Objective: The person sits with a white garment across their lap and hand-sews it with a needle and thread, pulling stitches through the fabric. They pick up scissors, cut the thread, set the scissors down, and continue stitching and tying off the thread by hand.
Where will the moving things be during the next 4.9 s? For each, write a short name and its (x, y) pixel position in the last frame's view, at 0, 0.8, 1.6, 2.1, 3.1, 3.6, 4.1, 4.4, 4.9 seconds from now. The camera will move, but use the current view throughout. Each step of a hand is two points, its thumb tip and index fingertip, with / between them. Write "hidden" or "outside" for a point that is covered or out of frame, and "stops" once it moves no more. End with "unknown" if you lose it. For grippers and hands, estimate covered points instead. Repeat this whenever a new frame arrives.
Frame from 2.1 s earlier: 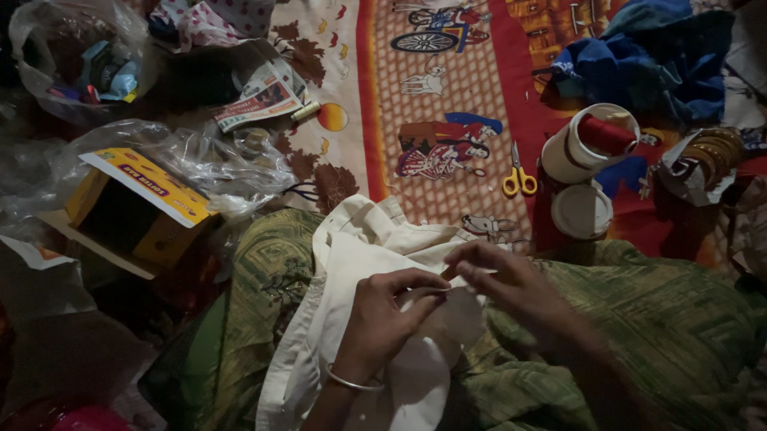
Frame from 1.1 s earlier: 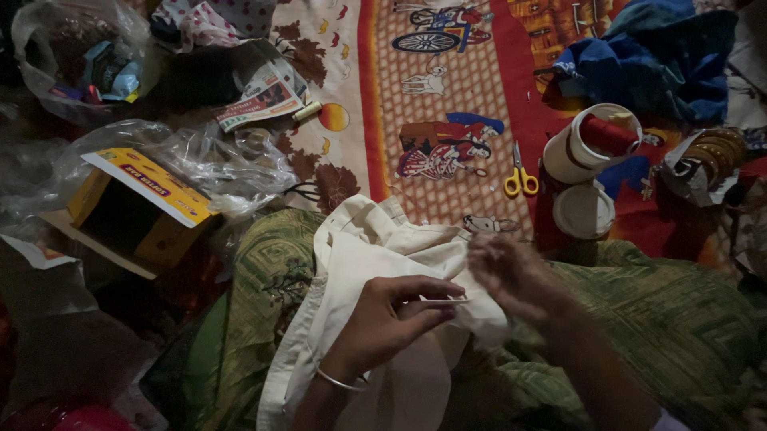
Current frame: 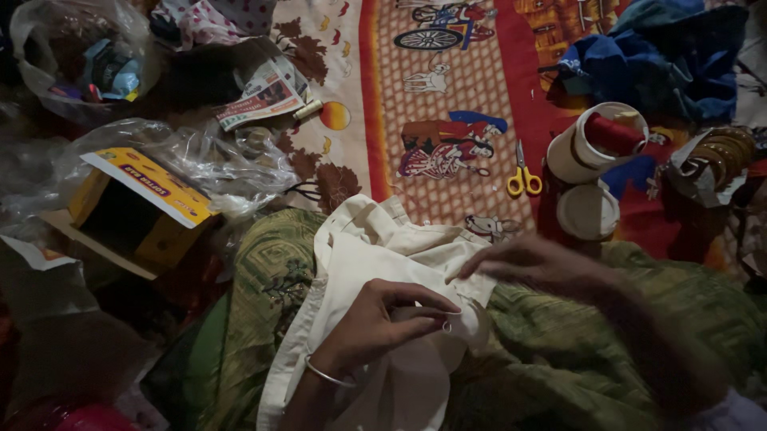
sewing needle with white thread: (451, 280) (468, 295) (453, 283) (454, 288) (455, 294) (456, 297) (456, 298) (456, 298) (452, 286)
left hand: (438, 325)/(452, 311) (438, 319)/(449, 304) (446, 320)/(454, 295) (457, 325)/(457, 308) (444, 315)/(449, 295) (444, 316)/(445, 298) (447, 318)/(450, 301) (446, 317)/(451, 303) (445, 306)/(448, 285)
right hand: (485, 272)/(469, 277) (476, 280)/(469, 290) (451, 277)/(456, 280) (454, 281)/(454, 273) (464, 299)/(456, 297) (466, 304)/(456, 302) (465, 308)/(462, 311) (464, 306)/(460, 307) (459, 296)/(451, 293)

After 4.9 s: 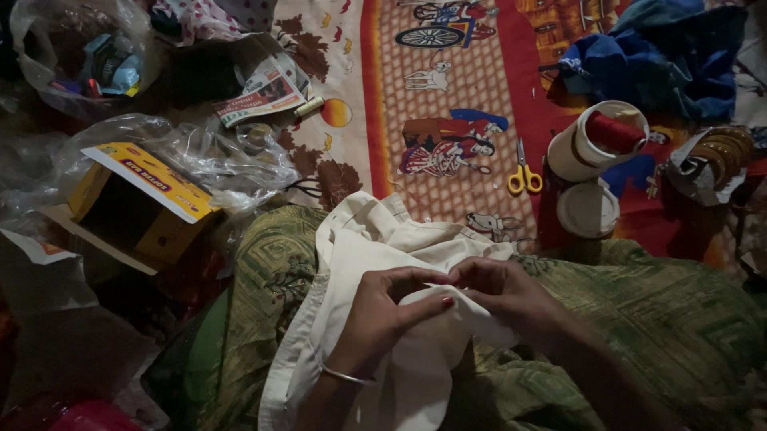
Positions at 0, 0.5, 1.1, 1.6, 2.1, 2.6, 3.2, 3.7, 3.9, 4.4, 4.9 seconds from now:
sewing needle with white thread: (452, 284) (451, 273) (505, 228) (440, 274) (443, 271) (512, 231) (598, 200) (662, 184) (646, 189) (434, 267) (432, 274)
left hand: (445, 304)/(448, 283) (438, 295)/(432, 265) (426, 283)/(414, 253) (428, 282)/(416, 252) (422, 280)/(409, 250) (420, 277)/(407, 248) (411, 277)/(400, 248) (408, 276)/(399, 246) (407, 276)/(398, 248) (426, 275)/(417, 242) (421, 275)/(413, 242)
right hand: (459, 294)/(451, 290) (463, 284)/(457, 271) (516, 236)/(507, 239) (449, 285)/(448, 265) (456, 278)/(458, 273) (525, 236)/(523, 236) (608, 204)/(609, 213) (680, 194)/(685, 197) (657, 200)/(666, 190) (449, 280)/(444, 261) (446, 282)/(446, 273)

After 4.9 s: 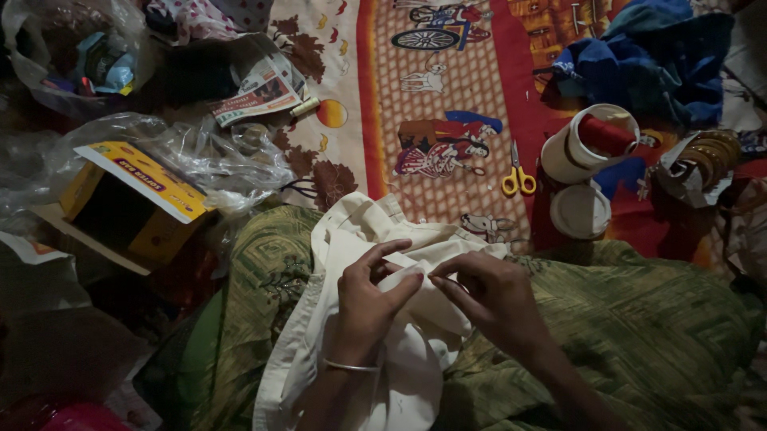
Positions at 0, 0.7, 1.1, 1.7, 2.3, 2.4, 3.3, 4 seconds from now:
sewing needle with white thread: (428, 275) (434, 280) (447, 267) (446, 284) (451, 271) stops
left hand: (417, 276)/(409, 243) (428, 275)/(419, 240) (431, 269)/(422, 251) (425, 268)/(417, 259) (434, 270)/(428, 254) stops
right hand: (441, 283)/(442, 274) (446, 287)/(444, 282) (462, 275)/(458, 275) (464, 291)/(450, 294) (466, 282)/(460, 286) stops

